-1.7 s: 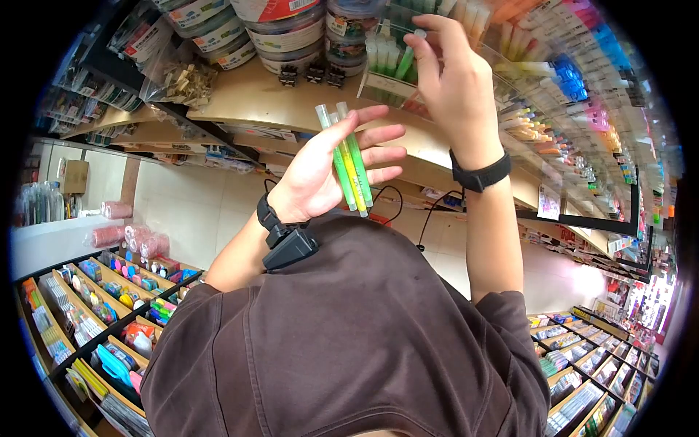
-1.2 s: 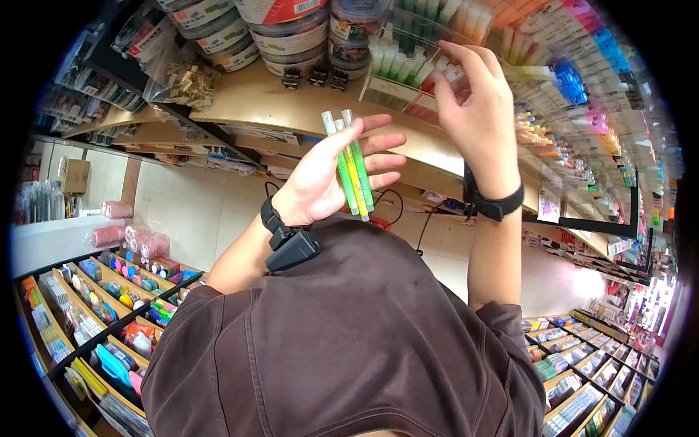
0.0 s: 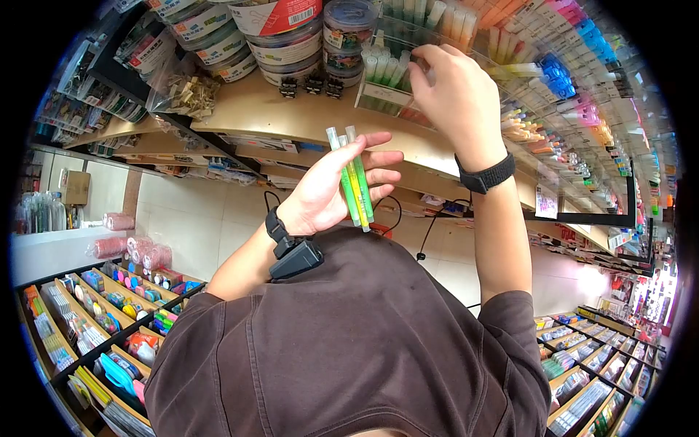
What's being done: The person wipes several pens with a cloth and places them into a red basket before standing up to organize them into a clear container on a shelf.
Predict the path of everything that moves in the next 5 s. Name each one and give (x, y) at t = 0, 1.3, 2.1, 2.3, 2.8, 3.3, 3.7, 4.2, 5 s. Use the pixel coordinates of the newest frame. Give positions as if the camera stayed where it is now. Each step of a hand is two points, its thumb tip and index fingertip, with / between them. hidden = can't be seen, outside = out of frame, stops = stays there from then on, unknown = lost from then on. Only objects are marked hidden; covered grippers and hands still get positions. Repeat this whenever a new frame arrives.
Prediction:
green pen with clear cap: (360, 175) hidden hidden hidden hidden (317, 96) (314, 113) (394, 131) (483, 192)
green pen with clear cap: (344, 178) (352, 70) (345, 70) (346, 70) (331, 71) (304, 100) (295, 124) (364, 158) (407, 201)
yellow pen with clear cap: (356, 185) hidden hidden hidden hidden hidden (310, 129) (378, 165) (415, 211)
left hand: (358, 135)/(386, 136) (371, 72)/(366, 44) (374, 72)/(362, 48) (372, 74)/(361, 47) (362, 69)/(355, 49) (331, 72)/(348, 55) (305, 83)/(346, 60) (392, 119)/(424, 101) (448, 177)/(462, 163)
right hand: (422, 64)/(420, 61) (407, 71)/(411, 69) (406, 74)/(407, 59) (405, 74)/(402, 57) (404, 74)/(409, 59) (405, 78)/(410, 60) (417, 103)/(425, 79) (393, 187)/(400, 166) (498, 167)/(494, 158)

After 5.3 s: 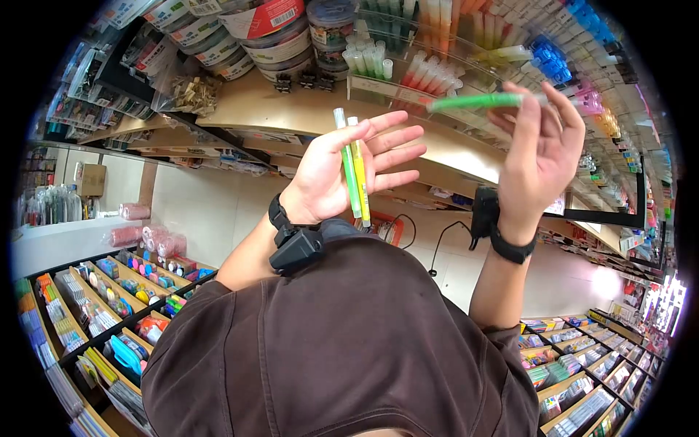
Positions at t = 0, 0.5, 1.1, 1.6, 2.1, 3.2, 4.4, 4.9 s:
green pen with clear cap: (483, 102) (383, 62) (383, 65) (383, 65) (383, 65) hidden hidden hidden
green pen with clear cap: (348, 164) (338, 159) (345, 160) (353, 168) (443, 50) hidden hidden hidden
yellow pen with clear cap: (359, 173) (350, 166) (356, 162) (362, 178) (349, 179) (389, 157) (496, 32) (502, 29)
left hand: (364, 118)/(406, 118) (334, 106)/(387, 110) (332, 99)/(390, 105) (344, 107)/(407, 127) (343, 123)/(377, 148) (411, 117)/(426, 117) (494, 31)/(493, 20) (499, 34)/(501, 20)
right hand: (531, 103)/(541, 83) (394, 63)/(386, 47) (397, 88)/(392, 74) (368, 138)/(376, 112) (461, 45)/(471, 23) (473, 108)/(479, 90) (538, 31)/(528, 19) (518, 45)/(518, 31)

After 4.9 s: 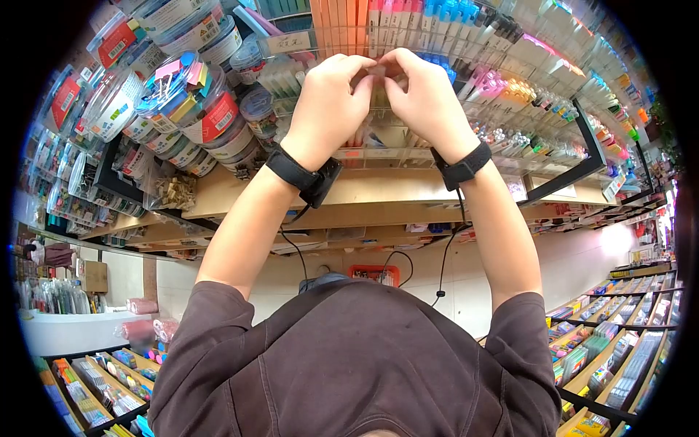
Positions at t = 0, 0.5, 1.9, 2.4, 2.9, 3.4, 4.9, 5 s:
left hand: (371, 76)/(370, 63) (360, 50)/(358, 41) (380, 92)/(374, 61) (379, 89)/(361, 57) (387, 94)/(365, 66) (379, 93)/(371, 61) (373, 82)/(368, 65) (374, 83)/(367, 65)
right hand: (390, 75)/(387, 63) (403, 62)/(403, 49) (396, 84)/(400, 68) (388, 77)/(396, 52) (397, 95)/(397, 67) (392, 87)/(389, 61) (385, 66)/(384, 56) (387, 71)/(385, 60)

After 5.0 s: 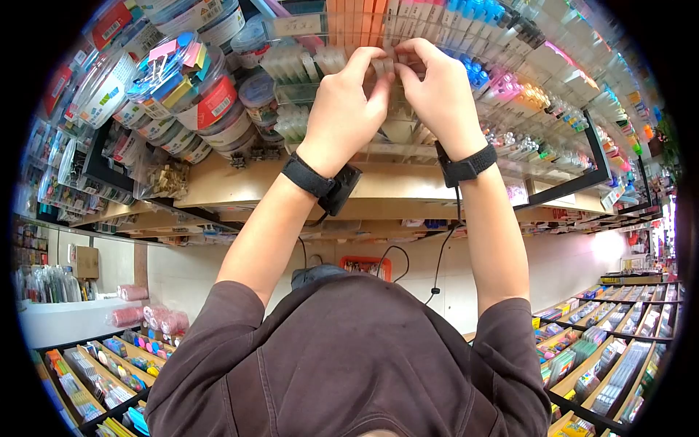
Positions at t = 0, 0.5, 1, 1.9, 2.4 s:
left hand: (388, 75)/(382, 56) (378, 84)/(393, 48) (378, 93)/(386, 52) (380, 76)/(373, 54) (383, 80)/(376, 53)
right hand: (403, 64)/(402, 52) (413, 56)/(415, 41) (406, 61)/(402, 46) (406, 68)/(402, 55) (408, 75)/(406, 56)

